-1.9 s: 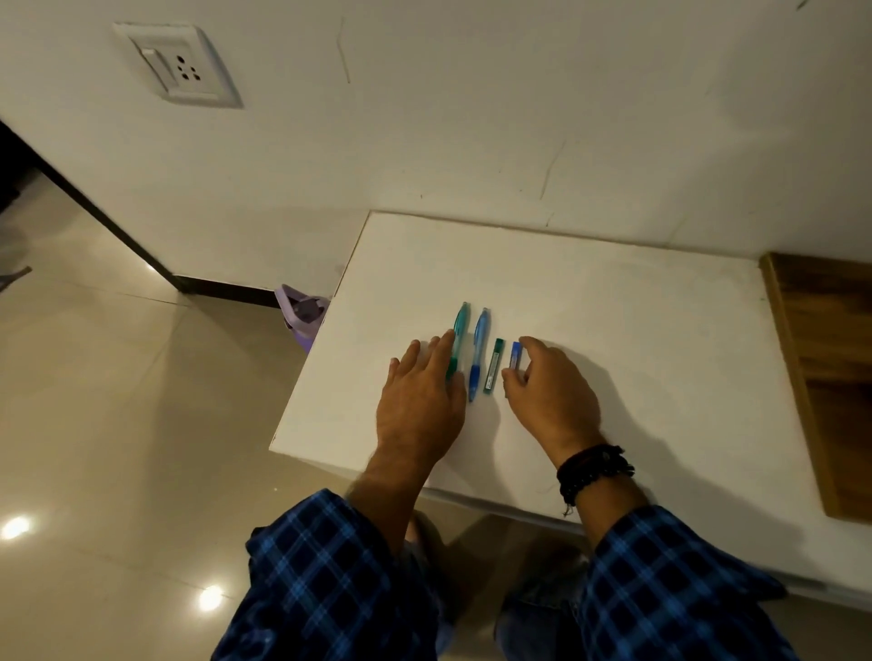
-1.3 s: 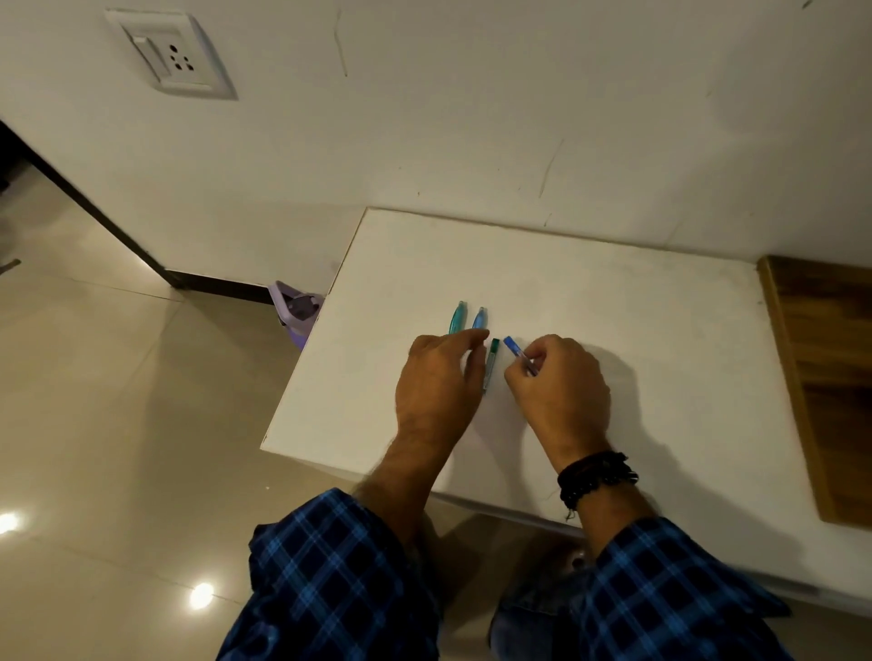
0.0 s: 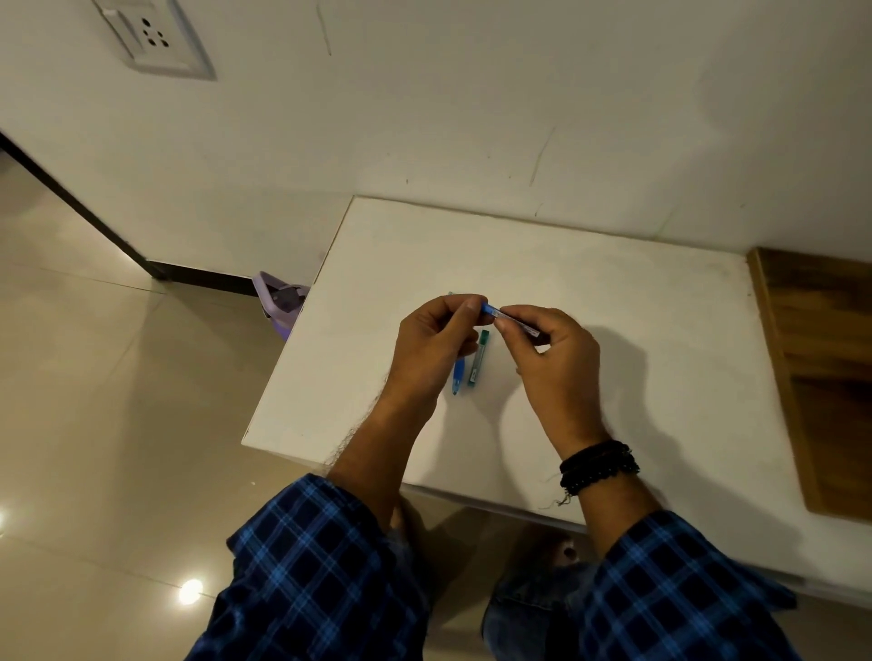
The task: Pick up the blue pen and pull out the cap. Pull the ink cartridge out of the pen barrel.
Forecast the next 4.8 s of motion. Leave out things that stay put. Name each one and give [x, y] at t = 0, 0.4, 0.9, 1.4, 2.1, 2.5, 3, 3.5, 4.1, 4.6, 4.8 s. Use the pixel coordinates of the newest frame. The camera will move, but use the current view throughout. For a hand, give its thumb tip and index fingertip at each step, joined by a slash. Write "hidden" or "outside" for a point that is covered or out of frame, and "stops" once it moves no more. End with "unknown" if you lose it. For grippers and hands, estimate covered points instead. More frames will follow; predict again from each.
blue translucent lead tube: [510, 319] [514, 317] [534, 316] [514, 318] [513, 321] [507, 306] [495, 291] [512, 307] [513, 332] [500, 325] [490, 319]
small blue tube cap: [486, 308] [490, 307] [502, 313] [492, 309] [493, 313] [501, 305] [512, 296] [522, 287] [520, 327] [538, 326] [531, 330]
left hand: [468, 299]/[486, 301] [474, 304]/[491, 302] [487, 311]/[498, 308] [484, 312]/[492, 301] [478, 302]/[495, 309] [467, 299]/[484, 311] [490, 302]/[505, 308] [498, 322]/[513, 324] [507, 328]/[515, 327] [494, 320]/[501, 325] [485, 318]/[496, 313]
right hand: [503, 318]/[508, 305] [515, 313]/[517, 311] [526, 311]/[519, 308] [527, 313]/[520, 309] [513, 324]/[514, 311] [548, 312]/[535, 301] [510, 327]/[511, 315] [541, 300]/[539, 285] [524, 315]/[519, 321] [545, 321]/[542, 327] [520, 348]/[517, 346]

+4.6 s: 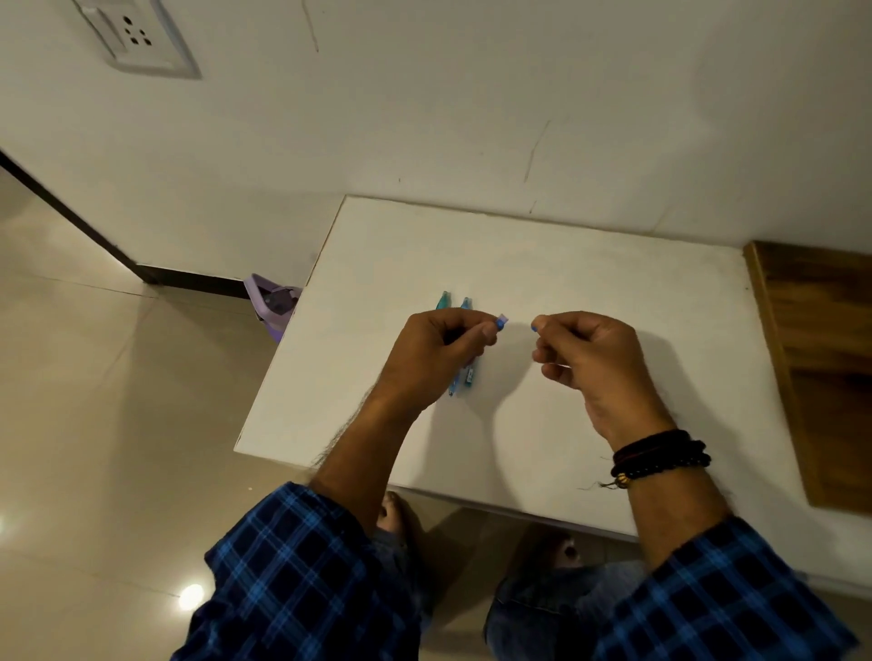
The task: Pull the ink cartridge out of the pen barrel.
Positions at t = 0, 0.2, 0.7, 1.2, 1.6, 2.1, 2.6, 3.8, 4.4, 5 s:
blue translucent lead tube: [496, 326] [486, 320] [482, 313] [493, 327] [487, 319] [476, 309] [498, 336] [500, 334] [486, 321] [483, 317]
small blue tube cap: [534, 327] [528, 331] [514, 341] [501, 349] stops
left hand: [490, 321]/[497, 326] [481, 320]/[491, 314] [473, 320]/[483, 304] [476, 324]/[491, 314] [476, 317]/[471, 293] [471, 297]/[460, 288] [480, 336]/[488, 326] [483, 340]/[495, 338] [469, 309]/[467, 296] [461, 307]/[449, 303]
right hand: [542, 321]/[538, 327] [517, 348]/[514, 347] [498, 353]/[501, 342] [529, 314]/[523, 301] [520, 322]/[510, 316] [504, 333]/[494, 324] [527, 337]/[524, 334] [543, 315]/[541, 308] [509, 341]/[502, 334] [516, 331]/[508, 319]

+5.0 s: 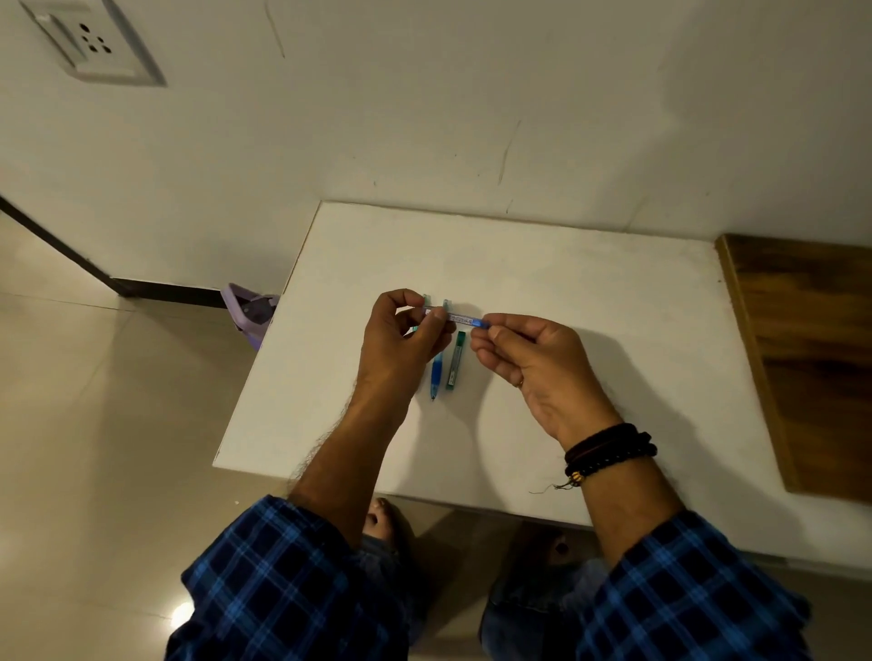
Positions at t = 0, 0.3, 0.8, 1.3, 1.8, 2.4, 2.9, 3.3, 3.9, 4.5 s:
thin needle-like pencil lead: hidden hidden hidden hidden hidden [501, 319] [505, 313] [503, 311] [502, 303] [504, 300]
left hand: [437, 308]/[426, 304] [450, 311]/[441, 308] [445, 313]/[438, 308] [444, 311]/[434, 305] [449, 310]/[438, 302] [448, 308]/[435, 302] [441, 306]/[428, 301] [442, 310]/[431, 307] [443, 310]/[435, 309] [449, 310]/[444, 309]
right hand: [492, 330]/[484, 319] [504, 321]/[500, 313] [513, 310]/[504, 309] [518, 314]/[503, 311] [502, 326]/[499, 316] [507, 321]/[501, 317] [524, 311]/[513, 318] [521, 308]/[513, 310] [525, 300]/[516, 299] [526, 296]/[518, 293]

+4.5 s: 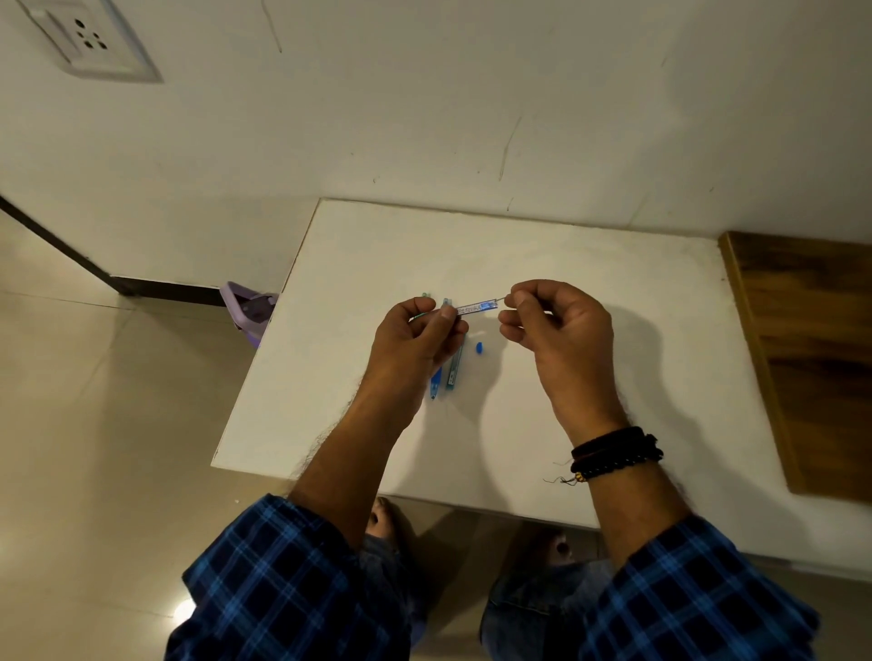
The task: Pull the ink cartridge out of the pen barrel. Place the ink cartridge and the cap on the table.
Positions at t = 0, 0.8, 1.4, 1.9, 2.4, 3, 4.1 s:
blue translucent lead tube: [469, 308] [482, 306] [499, 306] [508, 309] [508, 306] [499, 306] [431, 294]
thin needle-like pencil lead: [503, 298] [511, 287] hidden hidden hidden [559, 274] [504, 379]
left hand: [447, 309]/[442, 308] [462, 315]/[476, 315] [483, 320]/[500, 304] [499, 326]/[508, 316] [496, 326]/[508, 316] [485, 328]/[494, 317] [436, 305]/[433, 302]
right hand: [525, 295]/[517, 292] [541, 277]/[531, 274] [534, 274]/[526, 277] [533, 279]/[524, 279] [539, 272]/[529, 271] [609, 259]/[598, 258] [519, 349]/[523, 372]

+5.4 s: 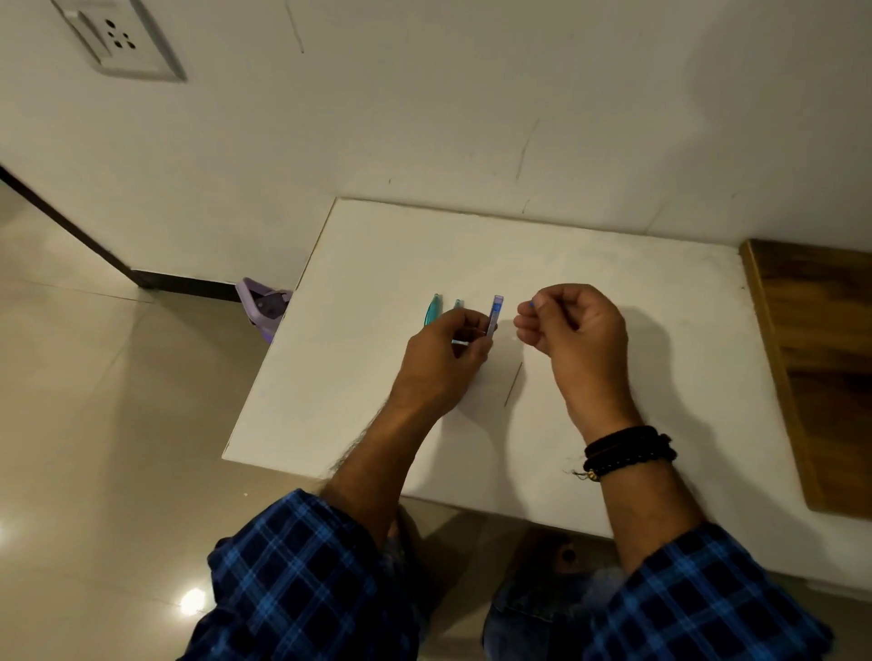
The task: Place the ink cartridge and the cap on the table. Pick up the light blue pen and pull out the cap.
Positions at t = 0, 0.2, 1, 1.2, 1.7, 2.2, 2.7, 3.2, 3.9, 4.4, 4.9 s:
blue translucent lead tube: [493, 319] [493, 322] [504, 328] [505, 326] [512, 327] [488, 338] stops
small blue tube cap: hidden hidden [521, 305] [524, 307] [536, 309] [501, 314] stops
light blue pen: [459, 304] [459, 304] [459, 304] [459, 304] [459, 304] [459, 304] [447, 332] [495, 307] [504, 331] stops
small translucent pen cap: [459, 301] [459, 301] [459, 301] [459, 301] [459, 301] [459, 301] [458, 301] [493, 249] [521, 298] [531, 300] [537, 292]
left hand: [488, 334]/[491, 325] [489, 337]/[492, 329] [492, 338]/[501, 333] [487, 333]/[496, 329] [492, 333]/[491, 323] [453, 336]/[442, 327] [460, 342]/[426, 311] [491, 317]/[502, 313] [514, 321]/[520, 339] [515, 331]/[517, 321] [511, 329]/[516, 323]
right hand: [546, 299]/[538, 298] [545, 299]/[536, 287] [528, 307]/[526, 304] [529, 310]/[528, 306] [527, 315]/[537, 313] [527, 325]/[525, 305] [498, 362]/[524, 373] [521, 294]/[521, 270] [528, 287]/[517, 285] [541, 289]/[531, 288] [550, 285]/[536, 283]

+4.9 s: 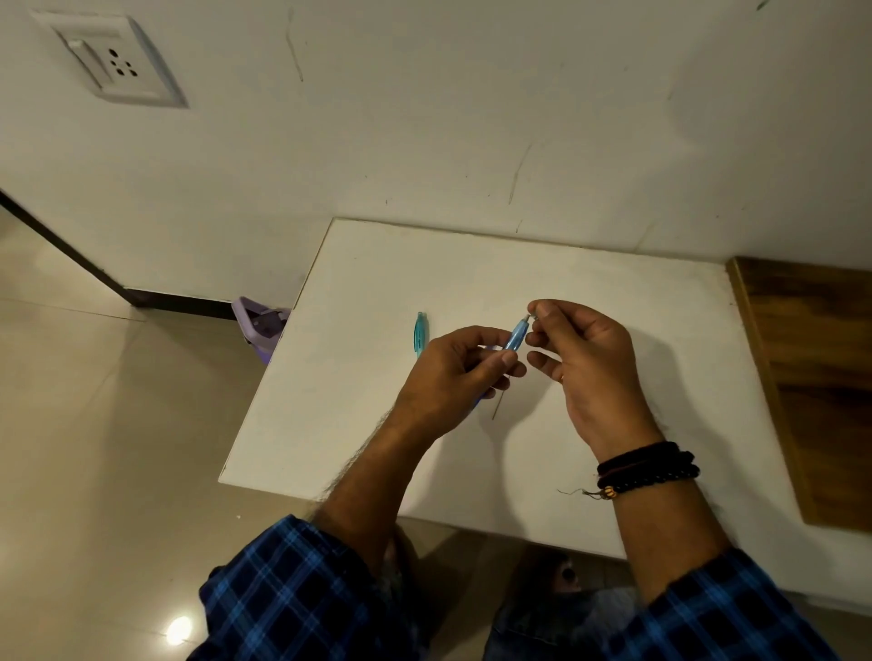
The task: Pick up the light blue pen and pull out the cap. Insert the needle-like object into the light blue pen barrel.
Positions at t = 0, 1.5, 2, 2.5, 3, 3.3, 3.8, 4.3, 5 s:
light blue pen: [508, 350] [507, 353] [498, 346] [494, 341] [485, 340] [474, 339] [450, 327] [451, 333] [470, 337]
small translucent pen cap: [533, 312] hidden hidden hidden hidden hidden hidden [539, 375] [539, 375]
tiny eraser plug: [527, 318] [529, 323] [526, 344] [523, 364] [519, 383] stops
left hand: [509, 350]/[513, 343] [500, 345]/[520, 347] [495, 339]/[509, 329] [496, 336]/[493, 323] [488, 330]/[487, 318] [476, 321]/[476, 311] [450, 312]/[446, 303] [449, 306]/[446, 297] [467, 295]/[461, 285]
right hand: [546, 306]/[533, 304] [540, 315]/[528, 317] [544, 335]/[538, 337] [525, 370]/[525, 367] [549, 365]/[539, 363] [543, 370]/[546, 371] [496, 396]/[494, 383] [499, 402]/[496, 399] [504, 443]/[503, 404]

